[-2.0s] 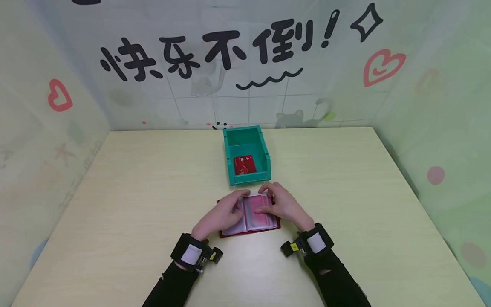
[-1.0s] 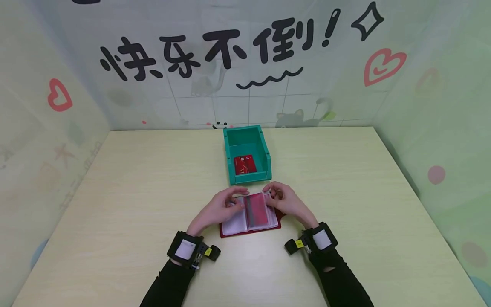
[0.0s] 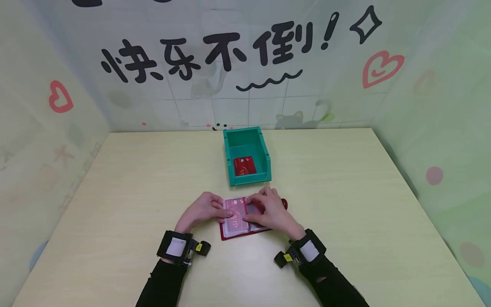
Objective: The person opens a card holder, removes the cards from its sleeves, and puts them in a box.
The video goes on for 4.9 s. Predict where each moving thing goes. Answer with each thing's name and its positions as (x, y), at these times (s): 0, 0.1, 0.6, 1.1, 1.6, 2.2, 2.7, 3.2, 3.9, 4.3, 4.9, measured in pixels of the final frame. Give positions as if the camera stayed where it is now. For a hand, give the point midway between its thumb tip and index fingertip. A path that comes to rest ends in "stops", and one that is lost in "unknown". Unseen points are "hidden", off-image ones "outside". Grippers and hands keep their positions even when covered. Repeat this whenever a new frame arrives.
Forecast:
red VIP card: (236, 216) (237, 216) (238, 215) (239, 214) (241, 214) (247, 213) (259, 200) (256, 168) (248, 158) (245, 162) (240, 164)
right hand: (242, 209) (242, 208) (243, 213) (244, 211) (247, 210) (249, 209) (259, 197) (256, 168) (246, 155) (244, 161) (242, 162)

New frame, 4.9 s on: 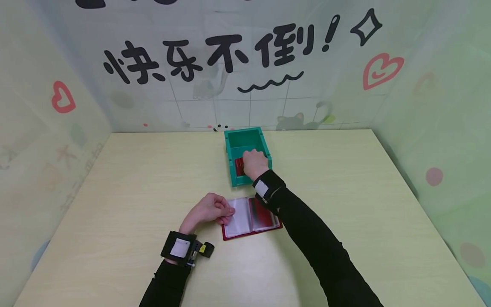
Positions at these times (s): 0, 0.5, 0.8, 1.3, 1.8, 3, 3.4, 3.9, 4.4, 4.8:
red VIP card: (262, 213) (262, 213) (262, 213) (262, 213) (262, 213) (256, 210) (249, 214) (242, 214) stops
left hand: (230, 209) (230, 210) (229, 206) (241, 202) (246, 202) (242, 201) (243, 198) (233, 207) (231, 210) (230, 211)
right hand: (243, 163) (243, 163) (244, 167) (255, 192) (261, 195) (263, 197) (248, 207) stops

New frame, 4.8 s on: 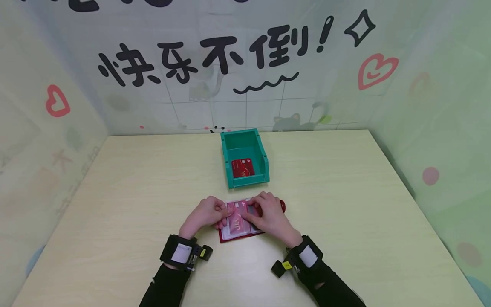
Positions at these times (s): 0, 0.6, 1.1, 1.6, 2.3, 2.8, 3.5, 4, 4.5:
red VIP card: (238, 217) (238, 217) (239, 217) (240, 217) (244, 216) (251, 214) (260, 195) (255, 170) (246, 161)
right hand: (242, 209) (243, 215) (244, 212) (246, 209) (247, 210) (253, 208) (261, 190) (254, 166) (245, 156)

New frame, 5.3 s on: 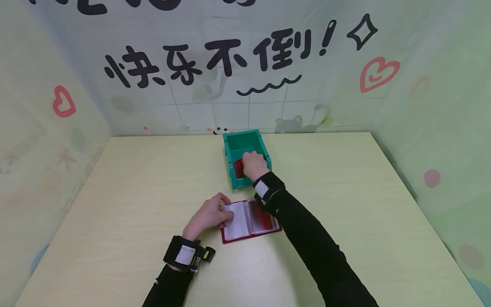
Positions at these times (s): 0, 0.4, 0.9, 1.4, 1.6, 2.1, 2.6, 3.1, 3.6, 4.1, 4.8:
left hand: (229, 208) (229, 207) (229, 204) (240, 205) (244, 205) (245, 206) (244, 205) (246, 208) (247, 209) (246, 206) (245, 204)
right hand: (241, 165) (241, 164) (242, 185) (255, 202) (256, 201) (256, 200) (261, 199) (258, 200) stops

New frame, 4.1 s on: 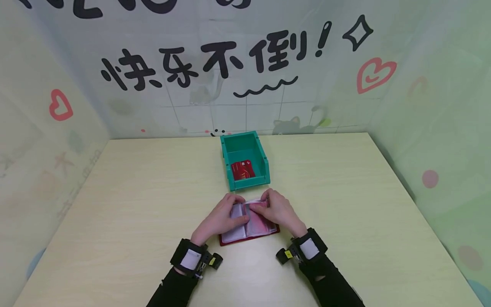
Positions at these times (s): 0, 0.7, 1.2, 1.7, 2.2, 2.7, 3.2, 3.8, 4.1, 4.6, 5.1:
red VIP card: (258, 217) (257, 216) (247, 216) (235, 219) (237, 220) (237, 220) (241, 219) (254, 213) (255, 188) (248, 167) (241, 168)
left hand: (243, 208) (242, 206) (238, 206) (229, 215) (227, 219) stops
right hand: (253, 203) (253, 202) (248, 203) (240, 210) (241, 216) (243, 213) (245, 212) (253, 201) (256, 180) (247, 154) (241, 161)

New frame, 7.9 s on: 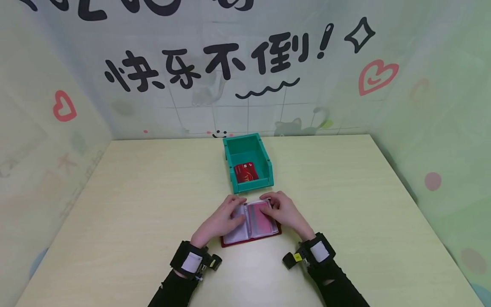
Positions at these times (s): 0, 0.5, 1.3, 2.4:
red VIP card: (261, 218) (261, 219) (261, 218) (239, 219)
left hand: (243, 206) (245, 210) (242, 208) (235, 215)
right hand: (257, 202) (260, 201) (261, 198) (244, 210)

